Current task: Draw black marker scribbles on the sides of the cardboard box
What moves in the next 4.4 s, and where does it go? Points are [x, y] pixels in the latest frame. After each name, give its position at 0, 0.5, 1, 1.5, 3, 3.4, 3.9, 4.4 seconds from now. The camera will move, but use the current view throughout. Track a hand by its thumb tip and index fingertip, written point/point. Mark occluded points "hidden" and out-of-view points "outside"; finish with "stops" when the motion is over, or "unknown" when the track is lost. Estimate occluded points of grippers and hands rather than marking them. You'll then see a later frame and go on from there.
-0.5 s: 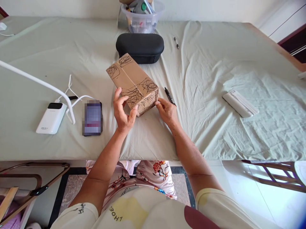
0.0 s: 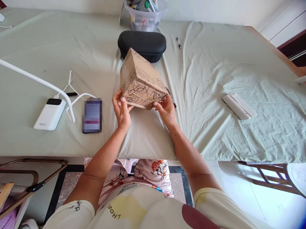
cardboard box with black scribbles: [142, 80] [146, 81] [144, 81] [141, 80] [149, 87] [145, 86] [147, 85] [150, 83]
black marker: [172, 99] [172, 99] [172, 99] [172, 99] [172, 99] [174, 98] [176, 97] [180, 95]
left hand: [122, 97]/[120, 90] [136, 100]/[127, 94] [139, 104]/[127, 97] [125, 104]/[125, 100] [137, 102]/[130, 93] [136, 100]/[128, 94] [135, 98]/[129, 92] [135, 102]/[133, 88]
right hand: [154, 103]/[158, 90] [152, 103]/[157, 91] [149, 104]/[156, 93] [154, 103]/[154, 102] [147, 108]/[143, 107] [175, 95]/[171, 91] [168, 101]/[165, 100] [178, 101]/[178, 97]

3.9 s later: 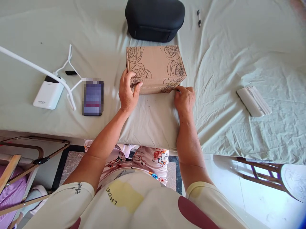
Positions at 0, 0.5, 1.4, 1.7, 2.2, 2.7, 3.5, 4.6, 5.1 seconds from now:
black marker: [187, 81] [190, 81] [146, 99] [143, 100] [198, 77] [191, 82] [192, 86] stops
smartphone: [93, 97] [93, 97] [93, 97] [93, 97] [93, 97] [93, 97] [93, 97] [104, 101] [138, 90]
left hand: [141, 82]/[135, 75] [139, 87]/[139, 70] [135, 86]/[137, 68] [135, 84]/[137, 68] [135, 88]/[136, 66] [128, 87]/[127, 74] [129, 87]/[126, 74] [110, 113]/[93, 105] [144, 107]/[125, 98]
right hand: [176, 90]/[173, 88] [190, 88]/[189, 83] [145, 101]/[143, 101] [142, 102]/[139, 102] [185, 82]/[194, 74] [181, 93]/[191, 83] [164, 92]/[175, 78] [178, 84]/[174, 82] [137, 126]/[138, 121]

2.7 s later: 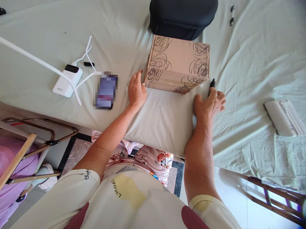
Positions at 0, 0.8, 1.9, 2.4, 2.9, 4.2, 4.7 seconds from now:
cardboard box with black scribbles: [178, 64] [175, 65] [177, 66] [177, 66] [177, 66] [176, 63] [166, 53]
smartphone: [106, 91] [106, 91] [115, 95] [152, 89] [141, 87] [104, 93] [104, 93]
left hand: [141, 84]/[142, 71] [143, 84]/[142, 71] [120, 108]/[105, 98] [156, 107]/[137, 95] [146, 105]/[126, 93] [160, 72]/[147, 58] [150, 70]/[139, 55]
right hand: [197, 97]/[210, 88] [178, 94]/[194, 80] [197, 87]/[192, 84] [146, 125]/[147, 120] [147, 119]/[143, 107] [185, 90]/[201, 73] [183, 90]/[196, 75]

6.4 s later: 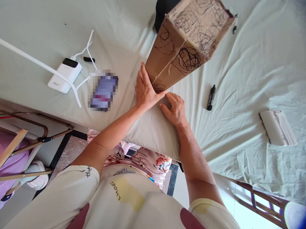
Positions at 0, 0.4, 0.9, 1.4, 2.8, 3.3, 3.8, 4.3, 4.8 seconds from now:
cardboard box with black scribbles: [185, 45] [191, 51] [180, 67] [164, 61] [181, 68] [184, 74] [180, 69] [180, 66] [189, 62]
left hand: [167, 89]/[143, 60] [159, 86]/[156, 56] [164, 91]/[168, 68] [171, 93]/[169, 70] [165, 85]/[168, 72] [170, 94]/[175, 91] [155, 80]/[163, 73] [158, 81]/[151, 69] [163, 80]/[159, 62]
right hand: [158, 103]/[161, 92] [204, 99]/[241, 77] [178, 94]/[187, 92] [167, 100]/[170, 91] [174, 100]/[175, 90] [194, 93]/[193, 86] [208, 90]/[214, 86] [183, 99]/[189, 95] [212, 96]/[228, 83]

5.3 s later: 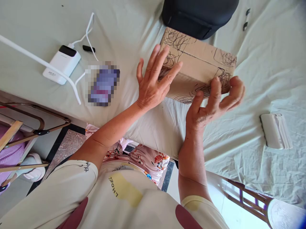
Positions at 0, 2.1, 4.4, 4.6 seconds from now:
cardboard box with black scribbles: [196, 66] [200, 52] [195, 67] [201, 60]
left hand: [167, 76]/[179, 64] [165, 75]/[164, 60] [166, 75]/[163, 46] [167, 75]/[166, 49]

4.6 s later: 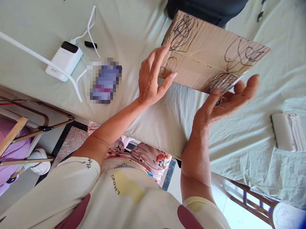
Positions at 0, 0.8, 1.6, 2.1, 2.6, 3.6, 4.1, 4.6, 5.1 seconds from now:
cardboard box with black scribbles: [209, 54] [213, 53] [211, 49] [187, 48] [192, 49] [197, 51] [192, 54] [192, 52] [194, 59]
left hand: [171, 71]/[171, 43] [178, 77]/[181, 62] [176, 73]/[181, 59] [187, 94]/[193, 67] [187, 88]/[186, 76] [166, 70]/[168, 61] [162, 76]/[155, 49] [182, 89]/[186, 72] [174, 86]/[184, 82]
right hand: [214, 94]/[248, 76] [199, 92]/[194, 79] [212, 92]/[233, 75] [185, 99]/[198, 79] [214, 88]/[235, 72] [219, 91]/[232, 76] [182, 93]/[193, 77] [172, 99]/[182, 79] [192, 90]/[213, 70]

